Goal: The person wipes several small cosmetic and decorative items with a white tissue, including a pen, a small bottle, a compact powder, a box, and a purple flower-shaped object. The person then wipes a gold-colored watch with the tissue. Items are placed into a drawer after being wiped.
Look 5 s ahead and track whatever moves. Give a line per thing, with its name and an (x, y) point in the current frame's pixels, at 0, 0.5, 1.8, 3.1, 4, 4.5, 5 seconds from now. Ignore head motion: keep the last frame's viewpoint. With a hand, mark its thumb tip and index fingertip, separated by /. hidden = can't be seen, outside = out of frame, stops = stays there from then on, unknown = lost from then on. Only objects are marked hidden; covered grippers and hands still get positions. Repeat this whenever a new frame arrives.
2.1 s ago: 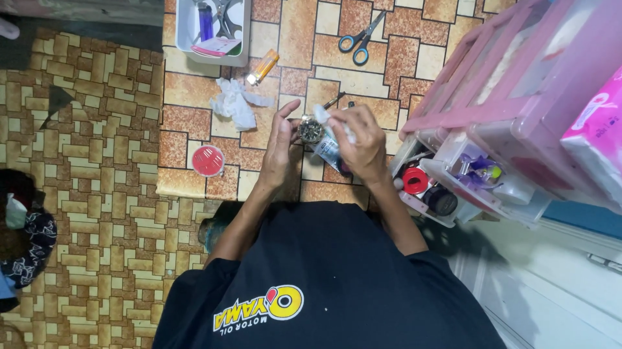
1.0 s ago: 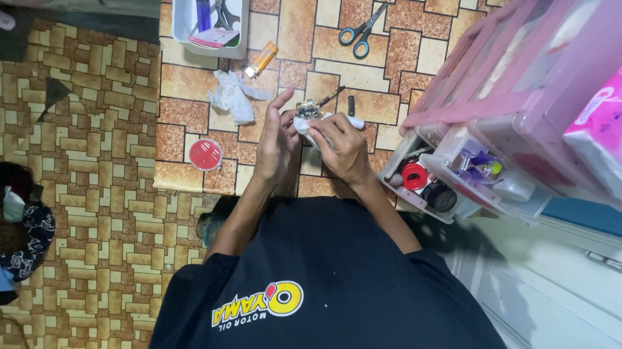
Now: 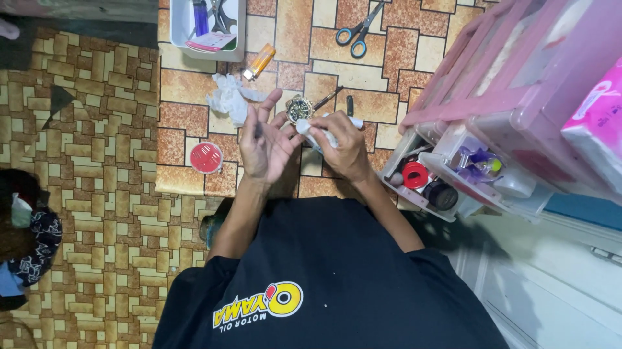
gold wristwatch: (299, 110) (305, 129) (302, 145) (296, 118) (293, 114) (298, 126) (301, 144)
folded white tissue: (311, 132) (311, 124) (323, 134) (295, 140) (293, 135) (309, 155) (334, 120)
left hand: (251, 110)/(278, 94) (273, 119)/(293, 99) (294, 145)/(292, 98) (287, 134)/(279, 92) (259, 119)/(266, 90) (272, 117)/(288, 98) (302, 141)/(305, 112)
right hand: (311, 130)/(310, 123) (313, 124)/(313, 116) (319, 126)/(316, 119) (300, 145)/(295, 137) (302, 142)/(297, 134) (309, 139)/(307, 131) (338, 116)/(337, 108)

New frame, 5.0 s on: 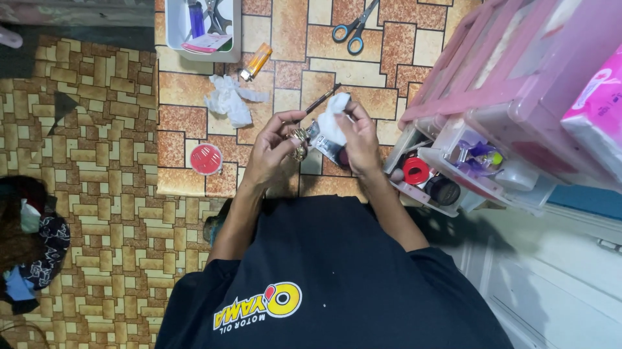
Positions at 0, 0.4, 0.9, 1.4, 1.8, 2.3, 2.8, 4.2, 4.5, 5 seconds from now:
gold wristwatch: (299, 143) (296, 139) (298, 138) (301, 133) (301, 128) (302, 127) (302, 129) (290, 136) stops
folded white tissue: (332, 118) (319, 129) (319, 118) (320, 114) (311, 117) (317, 114) (318, 112) (316, 141) (310, 141) (312, 138)
left hand: (300, 140)/(302, 111) (289, 140)/(291, 102) (292, 149)/(291, 102) (296, 147)/(290, 98) (295, 144)/(286, 88) (291, 144)/(282, 88) (292, 149)/(284, 94) (273, 135)/(264, 89) (276, 132)/(271, 87) (275, 131)/(273, 89)
right hand: (336, 114)/(335, 106) (320, 128)/(320, 122) (323, 119)/(322, 112) (327, 116)/(324, 108) (319, 118)/(315, 114) (326, 116)/(321, 110) (327, 114)/(321, 108) (315, 138)/(312, 132) (310, 141)/(307, 133) (310, 136)/(308, 132)

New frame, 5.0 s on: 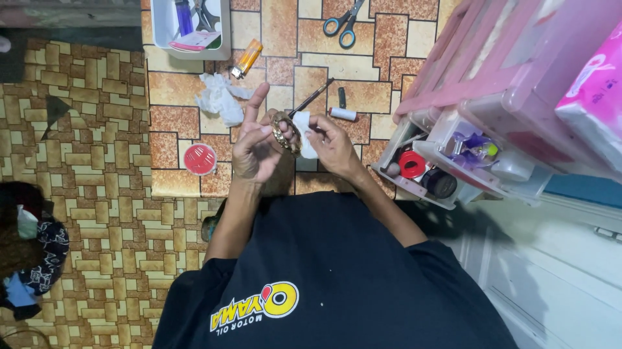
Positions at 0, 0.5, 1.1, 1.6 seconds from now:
gold wristwatch: (286, 133) (290, 121) (283, 111) (284, 112)
left hand: (269, 128)/(265, 85) (279, 136)/(269, 91) (270, 139)/(255, 88) (262, 137)/(256, 83)
right hand: (305, 132)/(302, 129) (314, 122)/(313, 121) (304, 136)/(299, 128) (312, 130)/(314, 125)

